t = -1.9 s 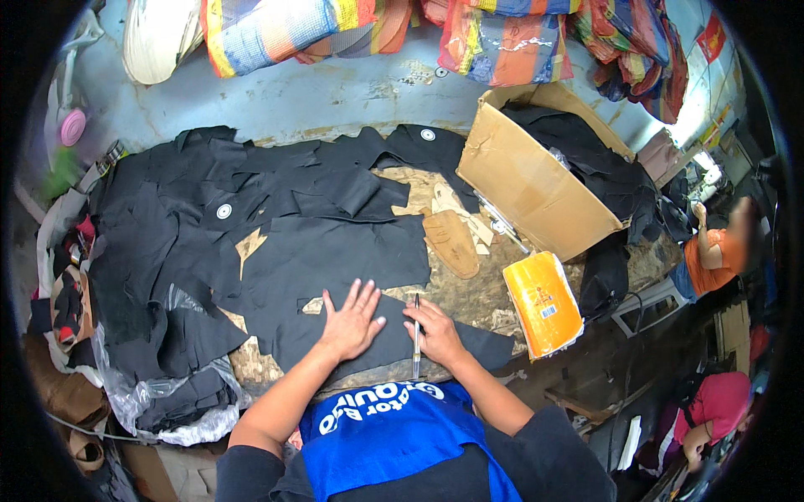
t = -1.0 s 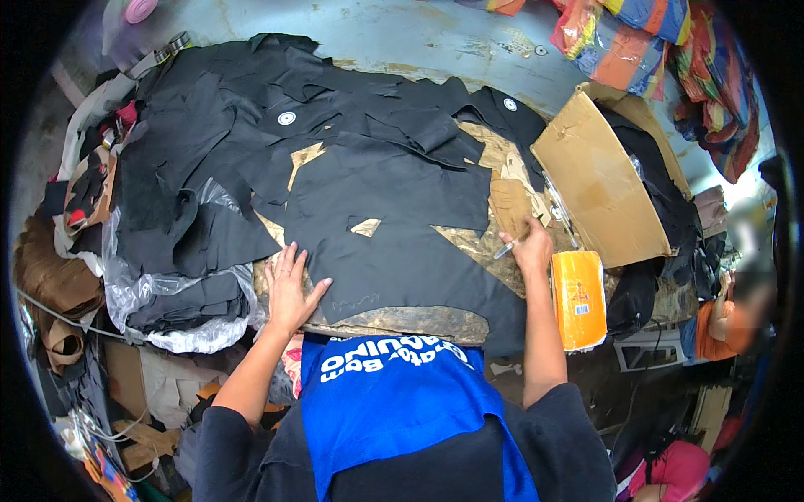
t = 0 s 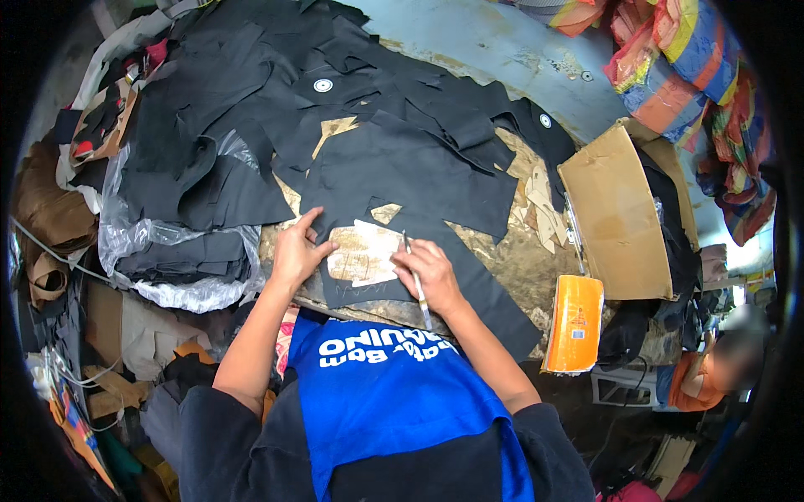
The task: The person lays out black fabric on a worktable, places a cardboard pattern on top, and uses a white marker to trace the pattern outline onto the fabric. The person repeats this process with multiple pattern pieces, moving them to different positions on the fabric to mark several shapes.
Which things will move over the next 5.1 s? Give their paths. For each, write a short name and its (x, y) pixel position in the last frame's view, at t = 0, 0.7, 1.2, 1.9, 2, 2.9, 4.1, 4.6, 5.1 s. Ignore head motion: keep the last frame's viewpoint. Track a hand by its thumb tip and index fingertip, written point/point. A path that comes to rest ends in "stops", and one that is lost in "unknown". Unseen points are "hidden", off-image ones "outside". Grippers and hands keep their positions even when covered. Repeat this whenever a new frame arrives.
white marker pen: (417, 281) (425, 266) (426, 267) (427, 267) (428, 267) (399, 249) (438, 262) (389, 239) (372, 241)
left hand: (334, 248)/(321, 211) (342, 238)/(352, 213) (345, 238)/(359, 211) (375, 269)/(380, 252) (385, 283)/(386, 256) (414, 311)/(396, 263) (411, 313)/(396, 259) (426, 317)/(403, 286) (425, 317)/(403, 286)
right hand: (398, 272)/(399, 255) (399, 266)/(409, 242) (400, 265)/(410, 241) (402, 265)/(411, 241) (404, 265)/(411, 241) (375, 224)/(366, 213) (416, 249)/(417, 234) (364, 268)/(364, 266) (354, 268)/(363, 264)

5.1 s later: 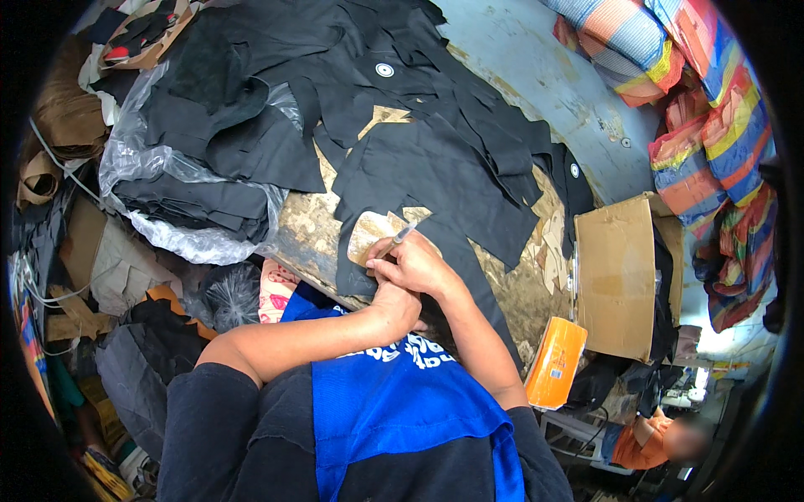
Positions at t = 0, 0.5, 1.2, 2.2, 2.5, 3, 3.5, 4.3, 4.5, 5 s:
white marker pen: (394, 242) (367, 222) (390, 203) (431, 224) (452, 275) (386, 278) (489, 289) (487, 312) (479, 313) (447, 299)
cardboard pattern piece: (382, 238) (399, 238) (387, 247) (386, 243) (392, 243) (399, 248) (367, 229) (345, 224) (402, 257) (402, 259)
left hand: (419, 328)/(404, 292) (421, 327)/(420, 279) (417, 329)/(413, 283) (407, 318)/(403, 267) (403, 284)/(405, 263) (404, 240)/(403, 221) (356, 247)/(361, 209) (343, 254)/(329, 202) (391, 286)/(386, 233) (361, 256)/(346, 212)
right hand: (370, 264)/(378, 262) (348, 252)/(358, 250) (365, 209)/(369, 214) (408, 220)/(411, 221) (439, 260)/(442, 259) (382, 282)/(387, 278) (470, 271)/(464, 269) (484, 282)/(481, 274) (474, 281)/(477, 274) (436, 283)/(452, 270)

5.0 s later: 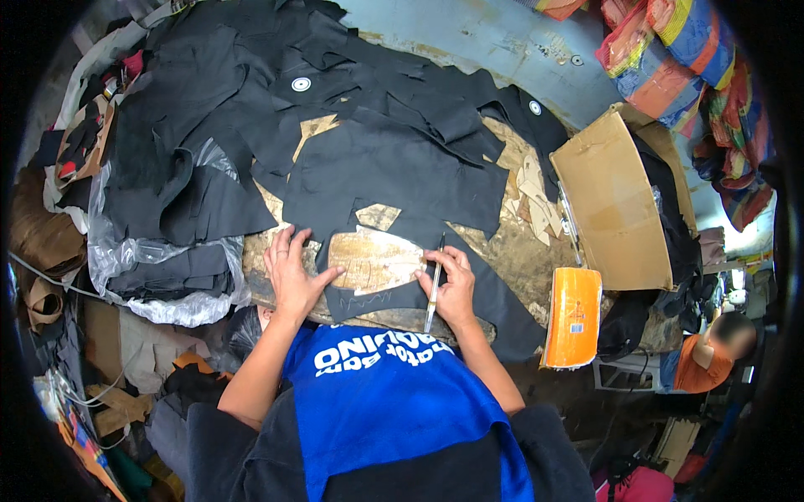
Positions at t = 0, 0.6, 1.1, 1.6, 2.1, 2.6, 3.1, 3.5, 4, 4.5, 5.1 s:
white marker pen: (435, 286) (435, 285) (436, 282) (434, 283) (428, 284) (430, 284) (456, 235) (357, 236) (370, 209) (459, 217) (381, 244)
cardboard pattern piece: (376, 261) (376, 261) (376, 262) (375, 262) (374, 260) (375, 257) (379, 258) (380, 252) (367, 256) (370, 261) (283, 248)
left hand: (337, 271)/(307, 235) (339, 271)/(302, 227) (337, 272)/(302, 230) (335, 272)/(304, 232) (337, 271)/(306, 232) (401, 300)/(393, 256) (406, 306)/(388, 257) (409, 314)/(391, 266) (410, 313)/(397, 262) (394, 311)/(381, 260) (324, 281)/(287, 245)
right hand: (419, 273)/(429, 255) (420, 272)/(430, 254) (417, 273)/(435, 252) (416, 273)/(435, 252) (418, 272)/(425, 259) (419, 273)/(428, 256) (415, 240)/(409, 236) (337, 266)/(347, 266) (348, 224)/(352, 222) (426, 208)/(421, 207) (347, 245)/(350, 243)

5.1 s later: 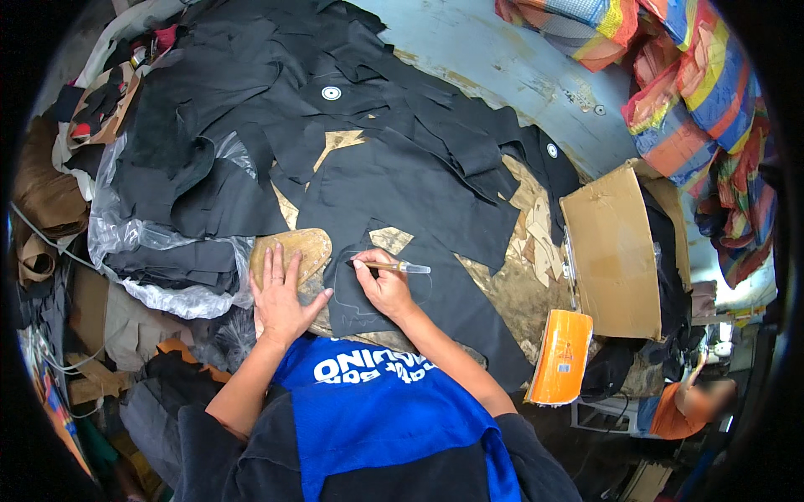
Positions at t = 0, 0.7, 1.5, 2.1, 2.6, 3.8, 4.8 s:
white marker pen: (389, 266) (392, 267) (504, 323) (483, 341) (474, 336) (437, 308) (410, 250)
cardboard pattern piece: (290, 255) (293, 256) (297, 257) (349, 261) (331, 211) (382, 281) (370, 272)
right hand: (356, 262)/(359, 260) (356, 265)/(358, 264) (486, 301)/(483, 295) (481, 309)/(481, 301) (475, 307)/(475, 299) (416, 300)/(428, 279) (383, 246)/(383, 244)

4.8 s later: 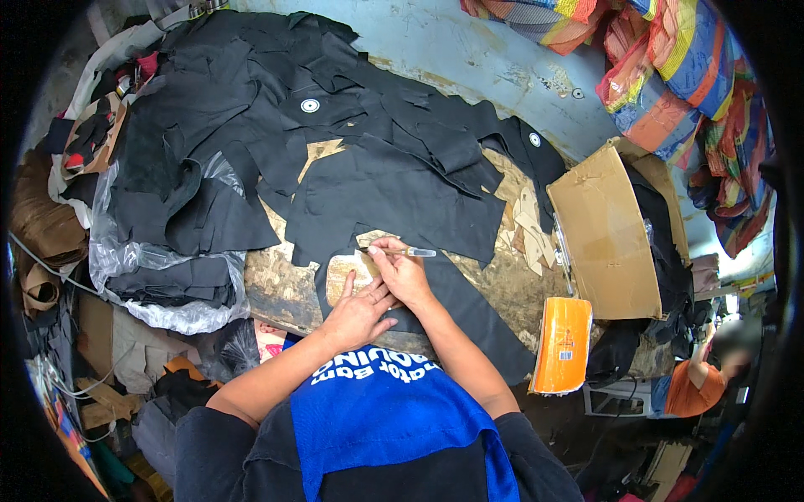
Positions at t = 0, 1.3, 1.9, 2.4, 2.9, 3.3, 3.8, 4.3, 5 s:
white marker pen: (398, 251) (400, 257) (441, 327) (501, 319) (470, 309) (458, 312) (456, 320) stops
cardboard pattern piece: (362, 276) (363, 279) (402, 275) (484, 262) (414, 280) (406, 276) stops
black fabric piece: (437, 282) (437, 282) (429, 303) (382, 277) (363, 277) stops
left hand: (392, 324)/(398, 294) (390, 325)/(397, 292) (335, 271)/(320, 255) (277, 255)/(265, 254) (283, 274)/(278, 249) (387, 320)/(399, 305) (380, 322)/(395, 299) (383, 323)/(392, 314) (406, 359)/(410, 320)
right hand: (371, 249)/(371, 247) (381, 254)/(380, 256) (430, 297)/(442, 290) (494, 283)/(505, 288) (439, 288)/(455, 281) (439, 297)/(454, 288) (440, 303)/(451, 296) stops

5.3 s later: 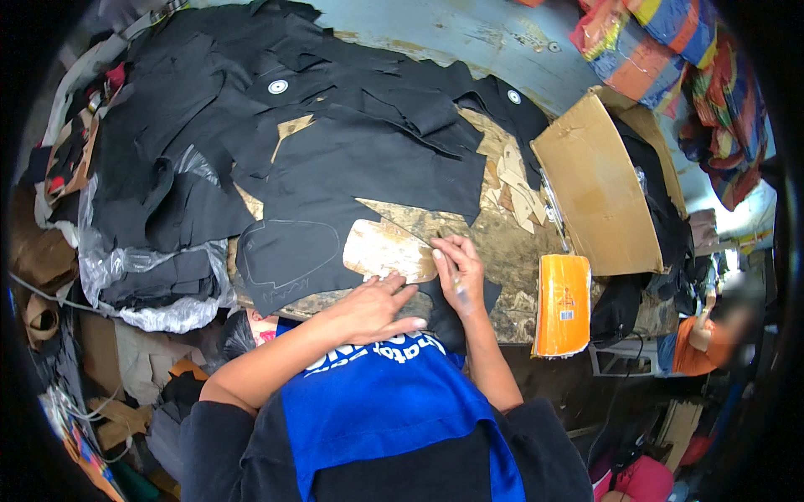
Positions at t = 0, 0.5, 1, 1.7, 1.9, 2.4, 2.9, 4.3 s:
white marker pen: (454, 272) (396, 250) (365, 221) (412, 201) (413, 201) (420, 210) (463, 282) (426, 234)
cardboard pattern piece: (389, 251) (385, 247) (386, 251) (382, 249) (382, 247) (381, 248) (392, 251) (380, 297)
left hand: (418, 325)/(410, 286) (433, 345)/(418, 293) (434, 340)/(409, 281) (435, 333)/(403, 285) (432, 330)/(405, 278) (420, 323)/(401, 277) (415, 264)/(411, 248) (380, 321)/(388, 294)
right hand: (436, 255)/(436, 242) (373, 271)/(382, 275) (346, 250)/(357, 250) (388, 210)/(392, 211) (390, 208)/(393, 209) (392, 212)/(394, 212) (441, 270)/(445, 269) (386, 237)/(388, 235)

